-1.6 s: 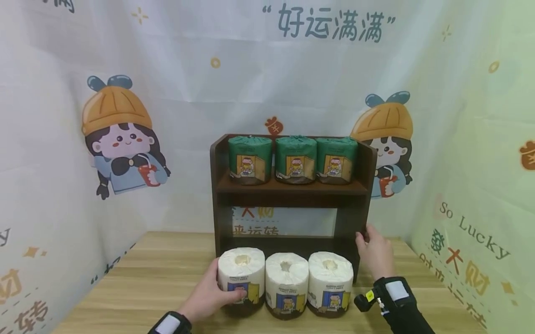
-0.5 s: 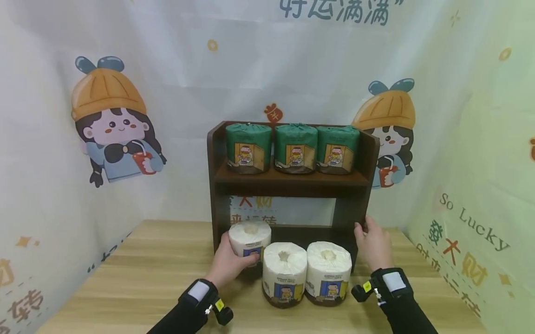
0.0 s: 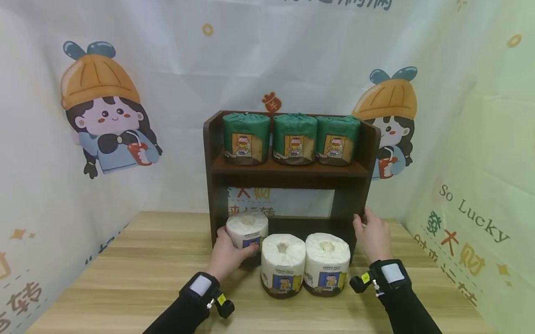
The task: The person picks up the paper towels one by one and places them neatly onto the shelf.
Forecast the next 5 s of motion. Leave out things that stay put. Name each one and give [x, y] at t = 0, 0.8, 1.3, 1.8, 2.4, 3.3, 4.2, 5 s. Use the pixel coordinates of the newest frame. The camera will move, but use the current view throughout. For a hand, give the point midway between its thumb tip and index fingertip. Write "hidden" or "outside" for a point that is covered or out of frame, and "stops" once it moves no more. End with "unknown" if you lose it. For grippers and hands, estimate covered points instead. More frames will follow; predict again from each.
white wrapped paper roll: [283, 265] [283, 265] [283, 265] [283, 265] [283, 265] [282, 265] [282, 264] [280, 247]
left hand: [238, 230] [233, 244] [231, 240] [250, 232] [270, 232] [273, 250] [273, 249] [271, 231]

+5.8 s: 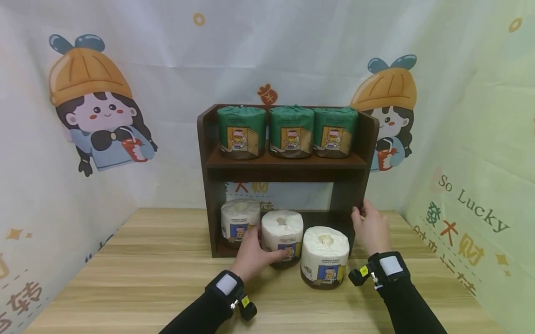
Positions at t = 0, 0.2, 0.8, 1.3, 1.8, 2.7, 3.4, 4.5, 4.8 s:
white wrapped paper roll: [282, 238] [280, 235] [282, 228] [282, 223] stops
white wrapped paper roll: [324, 257] [324, 257] [324, 257] [324, 257] [324, 257] [324, 257] [325, 256] [325, 236] [324, 238]
left hand: [268, 232] [268, 232] [271, 231] [270, 224] [266, 225] [303, 240] [308, 246] [312, 228] [309, 228]

